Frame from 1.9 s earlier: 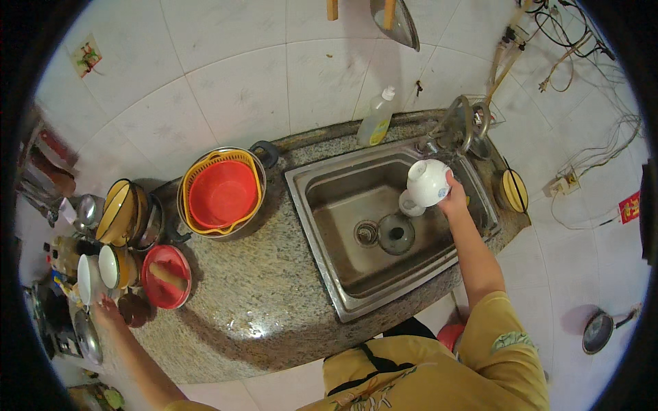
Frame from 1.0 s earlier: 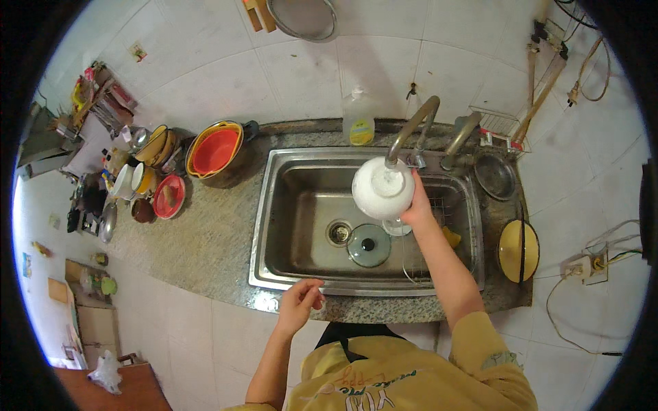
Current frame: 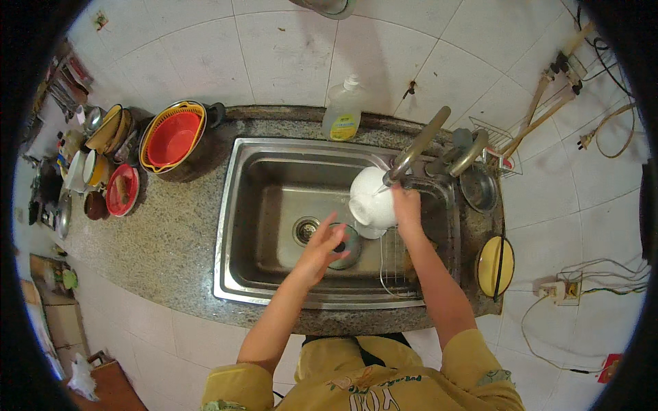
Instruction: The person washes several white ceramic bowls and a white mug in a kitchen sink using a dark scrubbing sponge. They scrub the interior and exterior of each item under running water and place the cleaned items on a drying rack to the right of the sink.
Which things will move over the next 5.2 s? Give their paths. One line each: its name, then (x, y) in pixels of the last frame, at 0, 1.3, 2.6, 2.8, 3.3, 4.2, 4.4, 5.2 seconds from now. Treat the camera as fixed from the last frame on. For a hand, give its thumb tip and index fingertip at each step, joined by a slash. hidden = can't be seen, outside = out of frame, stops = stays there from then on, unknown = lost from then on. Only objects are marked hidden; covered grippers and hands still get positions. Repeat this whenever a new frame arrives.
white ceramic bowl with blue flower pattern: (374, 197) (360, 212) (353, 213) (352, 210) (367, 218) (361, 228) (357, 219) (345, 218)
dark steel wool scrubber: hidden (361, 214) (368, 192) (365, 200) (364, 220) (363, 225) (361, 220) (314, 214)
left hand: (339, 229)/(340, 220) (335, 195)/(348, 194) (329, 204)/(330, 190) (321, 201)/(337, 194) (341, 201)/(350, 199) (360, 230)/(360, 213) (354, 220)/(352, 204) (317, 219)/(306, 206)
right hand: (391, 182)/(390, 195) (365, 218)/(368, 207) (372, 196)/(376, 166) (374, 205)/(367, 178) (390, 212)/(383, 202) (375, 226)/(377, 198) (375, 226)/(371, 202) (364, 218)/(355, 192)

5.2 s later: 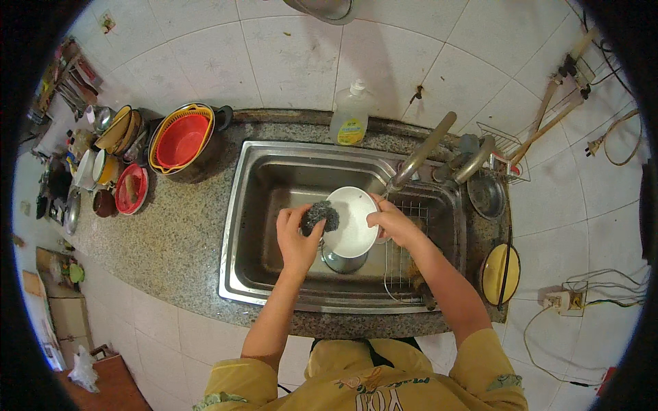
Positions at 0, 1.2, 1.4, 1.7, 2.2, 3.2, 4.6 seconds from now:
white ceramic bowl with blue flower pattern: (351, 222) (358, 222) (356, 220) (363, 223) (371, 222) (372, 223) (357, 222)
dark steel wool scrubber: (320, 218) (357, 218) (373, 220) (366, 198) (370, 206) (385, 233) (358, 218)
left hand: (322, 223)/(312, 210) (361, 223)/(353, 211) (379, 231)/(372, 220) (363, 205)/(356, 189) (375, 217)/(370, 201) (389, 231)/(380, 220) (358, 223)/(357, 203)
right hand: (369, 223)/(362, 196) (381, 200)/(372, 202) (386, 201)/(377, 200) (385, 204)/(383, 200) (379, 211)/(385, 195) (399, 206)/(393, 201) (380, 203)/(374, 203)

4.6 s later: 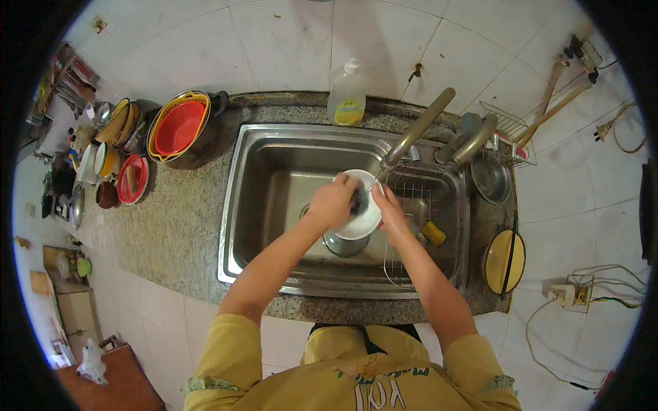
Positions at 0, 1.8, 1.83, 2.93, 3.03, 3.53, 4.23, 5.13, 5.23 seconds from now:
white ceramic bowl with blue flower pattern: (356, 204) (361, 209) (362, 211) (363, 193) (364, 194) (370, 202) (373, 198) (369, 185) (372, 200)
left hand: (357, 205)/(356, 185) (380, 192)/(391, 181) (381, 193)/(393, 182) (339, 190)/(346, 168) (348, 184)/(360, 164) (379, 186)/(393, 173) (362, 178)/(366, 159) (350, 185)/(360, 165) (366, 188)/(382, 171)
right hand: (378, 184)/(374, 184) (383, 207)/(384, 184) (384, 208)/(385, 185) (383, 199)/(389, 192) (387, 197)/(391, 195) (396, 202)/(398, 199) (396, 204)/(401, 200) (387, 200)/(393, 183) (387, 199)/(388, 186)

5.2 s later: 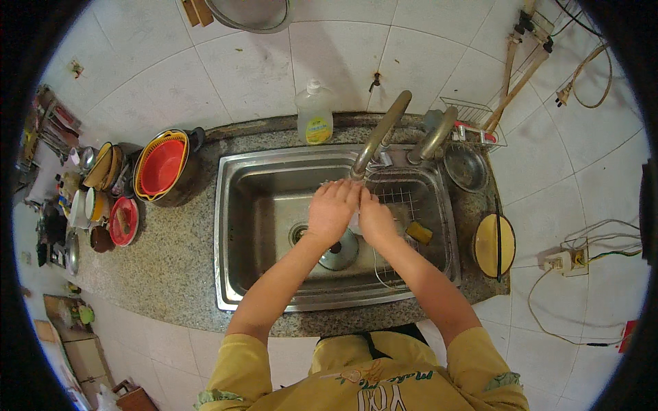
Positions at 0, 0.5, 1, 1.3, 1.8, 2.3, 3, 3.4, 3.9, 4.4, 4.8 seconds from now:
white ceramic bowl with blue flower pattern: (352, 211) (341, 194) (339, 201) (350, 196) (350, 184) (349, 184) (352, 192) (355, 200) (351, 198) (352, 208) (351, 222)
dark steel wool scrubber: hidden (349, 221) (321, 223) (305, 223) (309, 229) (332, 227) (327, 225) (327, 217) (322, 216) (336, 211) (331, 201)
left hand: (344, 199)/(356, 181) (347, 209)/(352, 210) (317, 206)/(315, 184) (311, 221)/(306, 205) (312, 220)/(310, 214) (335, 212)/(331, 205) (322, 208)/(323, 201) (330, 199)/(331, 195) (311, 189)/(328, 190) (348, 212)/(339, 179) (354, 196)/(352, 182)
right hand: (366, 207)/(365, 194) (366, 200)/(372, 187) (375, 195)/(363, 193) (386, 192)/(369, 186) (385, 190)/(374, 181) (386, 193)/(372, 183) (389, 194)/(371, 186) (393, 193)/(374, 188) (390, 191)/(375, 185) (372, 186)/(365, 199) (362, 192)/(359, 206)

